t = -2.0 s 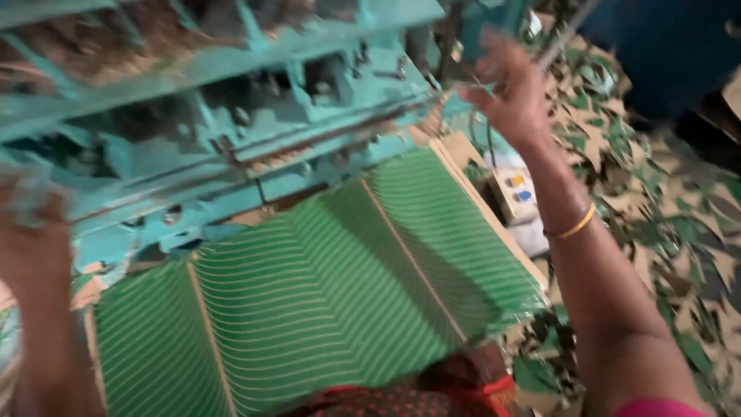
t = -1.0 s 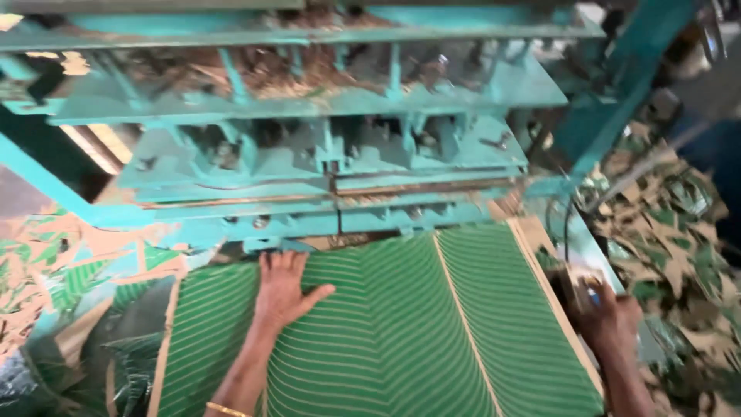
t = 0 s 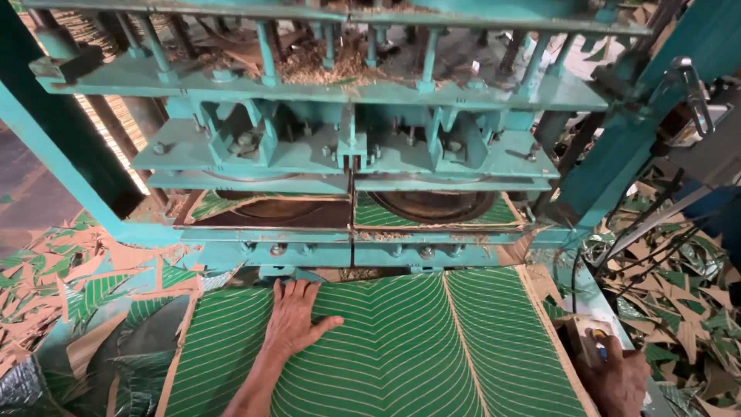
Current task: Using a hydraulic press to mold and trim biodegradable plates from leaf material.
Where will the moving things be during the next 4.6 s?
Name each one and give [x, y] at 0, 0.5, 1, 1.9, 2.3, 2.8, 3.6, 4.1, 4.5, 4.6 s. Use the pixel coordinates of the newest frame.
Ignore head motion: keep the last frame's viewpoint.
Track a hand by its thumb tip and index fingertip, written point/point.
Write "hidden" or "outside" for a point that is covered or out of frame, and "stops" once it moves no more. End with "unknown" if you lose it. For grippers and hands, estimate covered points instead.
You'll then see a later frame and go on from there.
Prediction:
green leaf-print sheet: [373, 357] [373, 357] [383, 373] [408, 384] [411, 380] [411, 377] [404, 364] [404, 355] [383, 266] [379, 253]
left hand: [342, 322]/[317, 285] [339, 314]/[318, 279] [215, 317]/[206, 300] [159, 380]/[153, 374] [204, 395]/[191, 380] [401, 238]/[409, 224] [367, 235]/[375, 228] [80, 354]/[64, 363] [162, 333]/[153, 318] [159, 309]/[149, 294]
right hand: [578, 359]/[600, 336] [587, 373]/[601, 347] outside outside outside outside outside outside [583, 312]/[590, 305] [575, 291]/[581, 281]

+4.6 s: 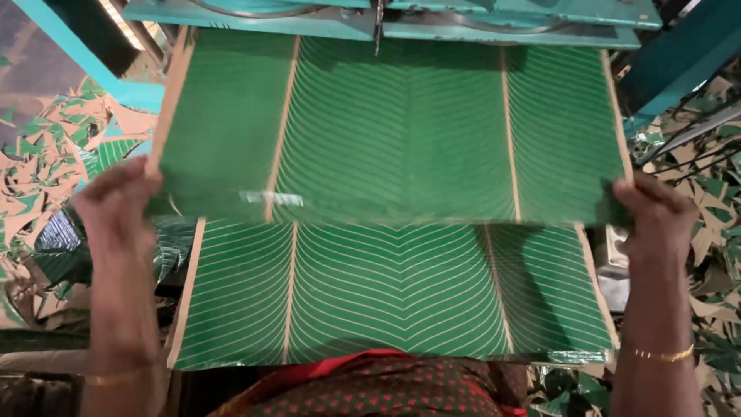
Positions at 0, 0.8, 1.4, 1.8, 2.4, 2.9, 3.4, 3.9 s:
green leaf-print sheet: [399, 127] [391, 89] [381, 76] [382, 79] [383, 74] [392, 76] stops
left hand: [151, 180]/[136, 163] [165, 108]/[167, 94] [182, 88]/[175, 70] [190, 93]/[187, 83] [166, 85]/[127, 69] [227, 256]/[213, 227] [250, 261]/[229, 221] [251, 260]/[232, 220]
right hand: [622, 185]/[633, 174] [603, 131]/[611, 128] [585, 116]/[594, 112] [581, 115]/[589, 111] [585, 117]/[591, 106] [640, 264]/[662, 255] [599, 263]/[631, 253] [597, 273]/[634, 268]

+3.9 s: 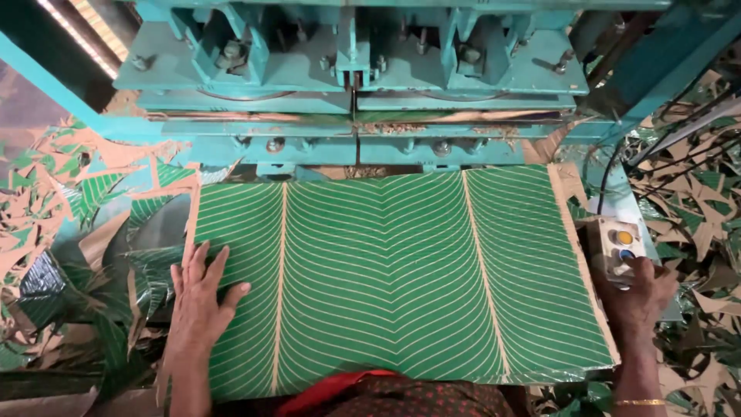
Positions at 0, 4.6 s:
green leaf-print sheet: [388, 278] [411, 29]
left hand: [246, 287]/[225, 249] outside

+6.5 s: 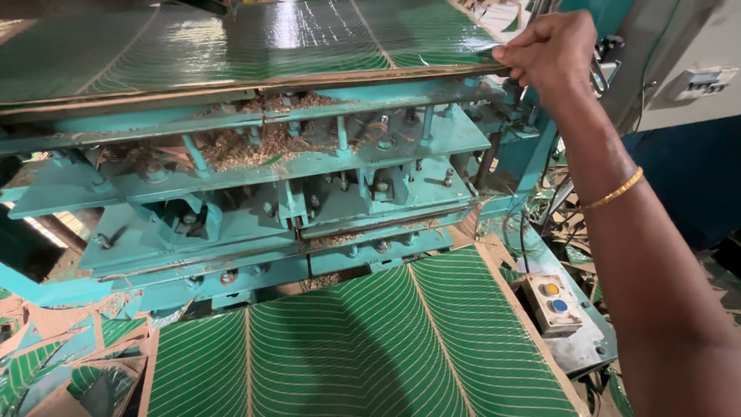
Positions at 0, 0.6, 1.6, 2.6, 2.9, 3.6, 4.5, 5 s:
green leaf-print sheet: [347, 359] [347, 359] [347, 359] [347, 359] [347, 359] [358, 377] [379, 361] [377, 356]
right hand: [499, 49]/[512, 48] [502, 153]/[524, 160] [536, 314]/[548, 289] [525, 307]/[544, 281] [527, 307]/[543, 281] [532, 369]/[557, 379] [577, 358]/[586, 349] [587, 374]/[574, 354]

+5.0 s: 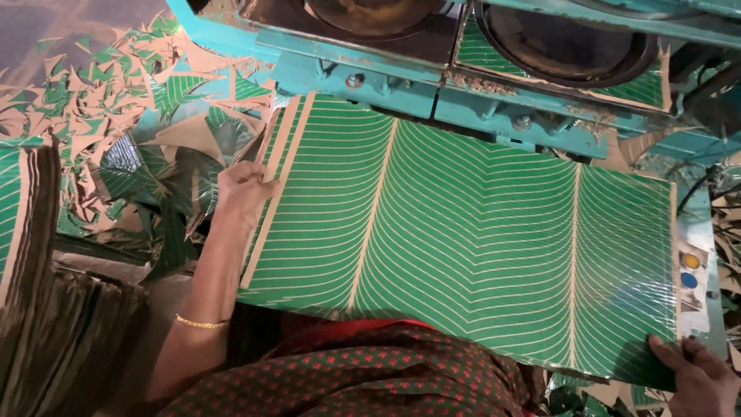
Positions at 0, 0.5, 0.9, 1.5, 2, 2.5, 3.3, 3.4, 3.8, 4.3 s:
green leaf-print sheet: [477, 241] [477, 250] [506, 223] [466, 205] [465, 83] [457, 57] [464, 47] stops
left hand: [276, 184]/[268, 174] [296, 194]/[278, 192] [263, 224]/[252, 176] [225, 226]/[235, 167] [237, 69]/[245, 47] [266, 34]/[256, 24] [281, 182]/[276, 162] [287, 204]/[279, 174] [294, 214]/[289, 179] [308, 208]/[299, 178]
right hand: [672, 370]/[671, 347] [653, 350]/[670, 353] [690, 345]/[718, 341] [671, 317]/[686, 298] [697, 165]/[699, 150] [669, 125]/[679, 121] [702, 249]/[725, 244] [704, 269]/[739, 266] [685, 291]/[709, 281] [655, 301]/[688, 294]

